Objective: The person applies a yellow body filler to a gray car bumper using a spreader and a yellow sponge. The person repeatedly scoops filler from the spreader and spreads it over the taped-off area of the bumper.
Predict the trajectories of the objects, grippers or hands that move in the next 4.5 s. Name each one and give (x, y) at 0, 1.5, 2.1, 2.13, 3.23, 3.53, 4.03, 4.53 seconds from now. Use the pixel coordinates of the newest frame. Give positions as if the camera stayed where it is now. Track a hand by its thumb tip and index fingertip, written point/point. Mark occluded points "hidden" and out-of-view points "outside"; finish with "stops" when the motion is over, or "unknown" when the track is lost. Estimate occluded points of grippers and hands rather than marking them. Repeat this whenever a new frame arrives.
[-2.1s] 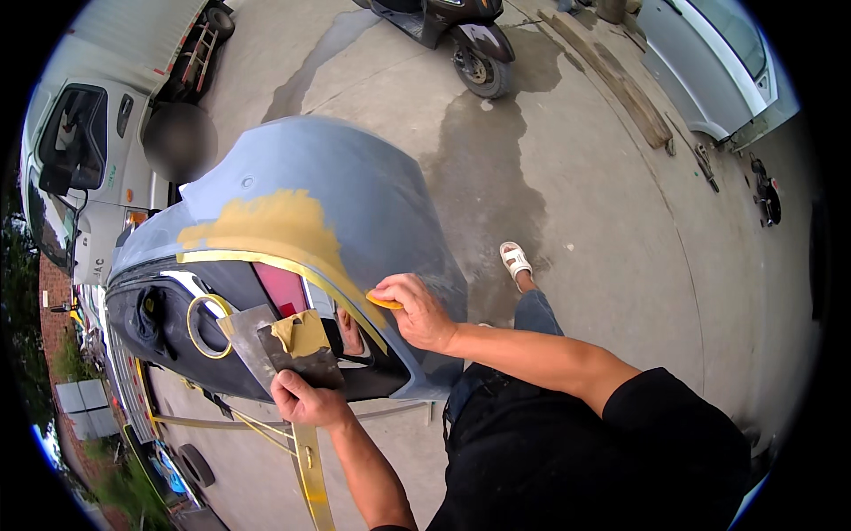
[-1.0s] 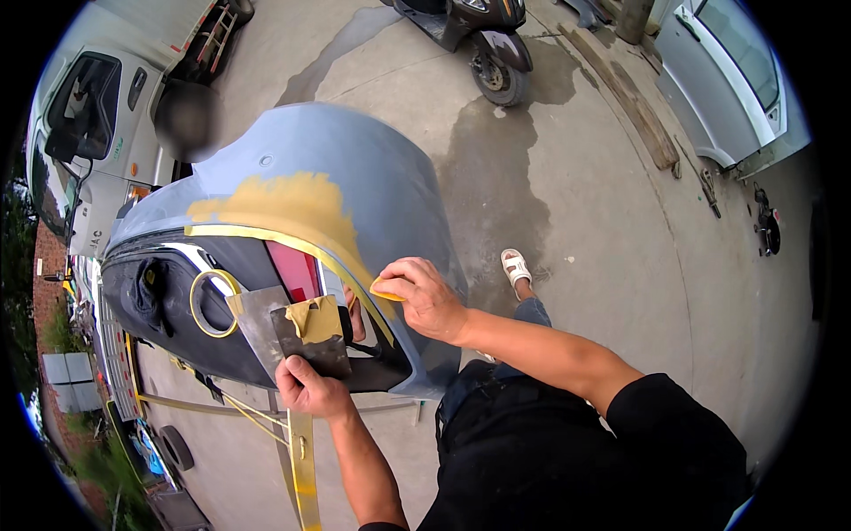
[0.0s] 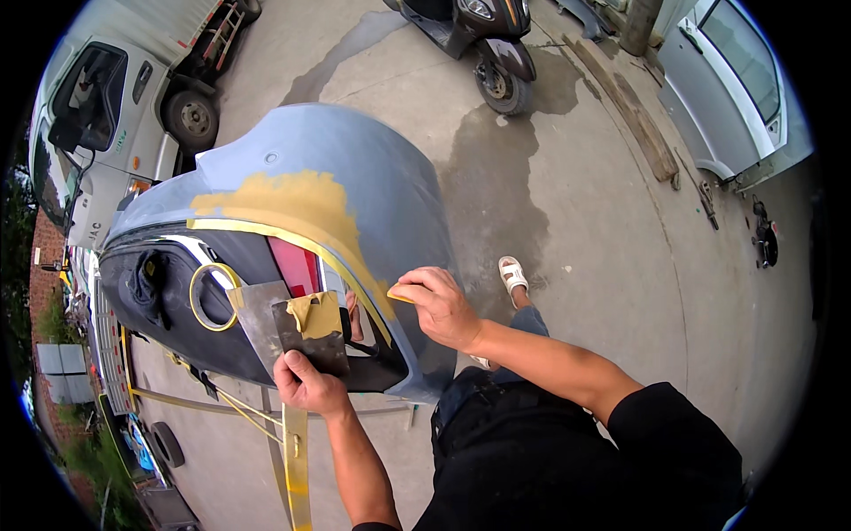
yellow plastic filler spreader: (402, 296) (393, 286) (425, 280) (425, 279) (507, 382) (533, 469) (538, 497) (506, 443)
metal scraper plates with filler: (294, 329) (291, 329) (298, 333) (300, 336) (367, 459) (443, 487) (462, 505) (363, 481)
left hand: (289, 353)/(298, 349) (284, 356)/(297, 356) (291, 354)/(303, 354) (294, 359)/(306, 357) (362, 476)/(376, 471) (438, 507)/(446, 500) (455, 529)/(461, 519) (355, 501)/(363, 487)
right hand: (420, 298)/(399, 292) (401, 288)/(387, 278) (426, 277)/(419, 261) (426, 278)/(418, 261) (507, 384)/(497, 372) (547, 465)/(534, 485) (553, 481)/(541, 495) (504, 444)/(502, 430)

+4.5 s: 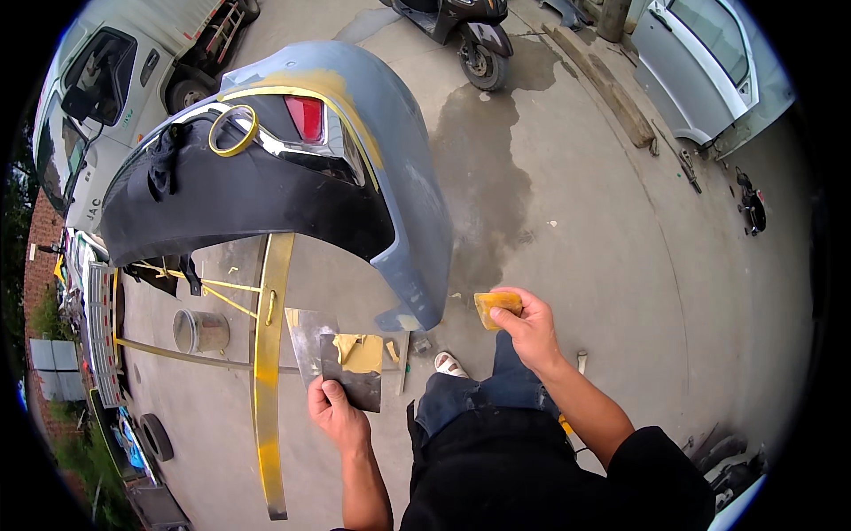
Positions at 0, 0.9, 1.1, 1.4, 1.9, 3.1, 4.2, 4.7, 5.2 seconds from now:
yellow plastic filler spreader: (497, 308) (399, 269) (387, 271) (390, 278) (382, 273) (391, 261) (377, 276) (384, 268) (389, 269)
metal scraper plates with filler: (339, 361) (368, 318) (368, 309) (372, 304) (374, 300) (377, 301) (377, 300) (377, 299) (377, 309)
left hand: (327, 384)/(339, 376) (366, 328)/(372, 321) (364, 322)/(371, 316) (363, 317)/(375, 315) (356, 316)/(374, 312) (367, 314)/(377, 314) (366, 313)/(378, 310) (360, 315)/(376, 311) (365, 316)/(378, 317)
right hand: (495, 308)/(491, 292) (416, 265)/(402, 266) (406, 266)/(390, 270) (402, 277)/(391, 275) (400, 273)/(383, 274) (405, 261)/(393, 259) (400, 273)/(383, 273) (402, 269)/(389, 269) (405, 272)/(392, 272)

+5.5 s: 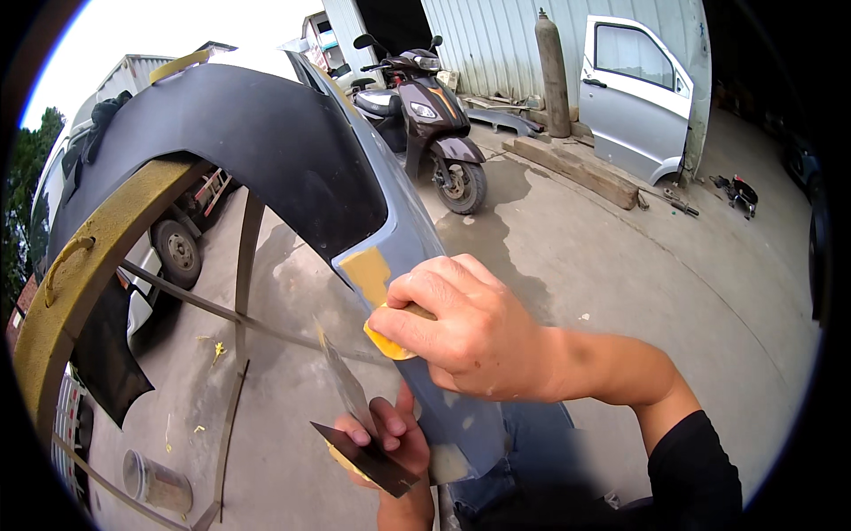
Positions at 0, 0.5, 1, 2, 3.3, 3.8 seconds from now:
yellow plastic filler spreader: (392, 336) (414, 307) (451, 397) (479, 382) (463, 406) (467, 404)
metal scraper plates with filler: (359, 431) (358, 442) (353, 448) (337, 423) (367, 445) (375, 439)
left hand: (333, 436)/(361, 442) (341, 438)/(365, 443) (330, 440)/(357, 442) (314, 458)/(337, 441) (330, 462)/(350, 470) (336, 456)/(356, 463)
right hand: (423, 330)/(392, 320) (452, 311)/(427, 300) (480, 390)/(460, 377) (507, 377)/(478, 375) (475, 411)/(453, 403) (493, 403)/(474, 392)

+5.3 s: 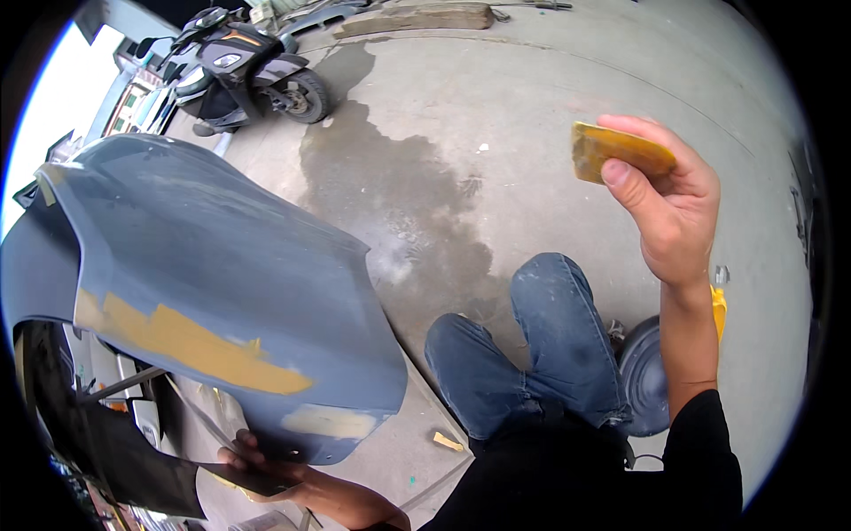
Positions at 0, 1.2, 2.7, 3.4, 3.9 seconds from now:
yellow plastic filler spreader: (617, 154) (182, 349) (380, 458) (202, 343) (359, 401)
metal scraper plates with filler: (237, 465) (308, 468) (336, 485) (326, 459) (330, 460)
left hand: (224, 471)/(232, 464) (314, 496)/(301, 471) (351, 513)/(358, 491) (330, 485)/(323, 458) (329, 488)/(319, 461)
right hand: (606, 167)/(598, 124) (201, 328)/(181, 342) (390, 422)/(364, 446) (225, 313)/(192, 336) (375, 375)/(342, 396)

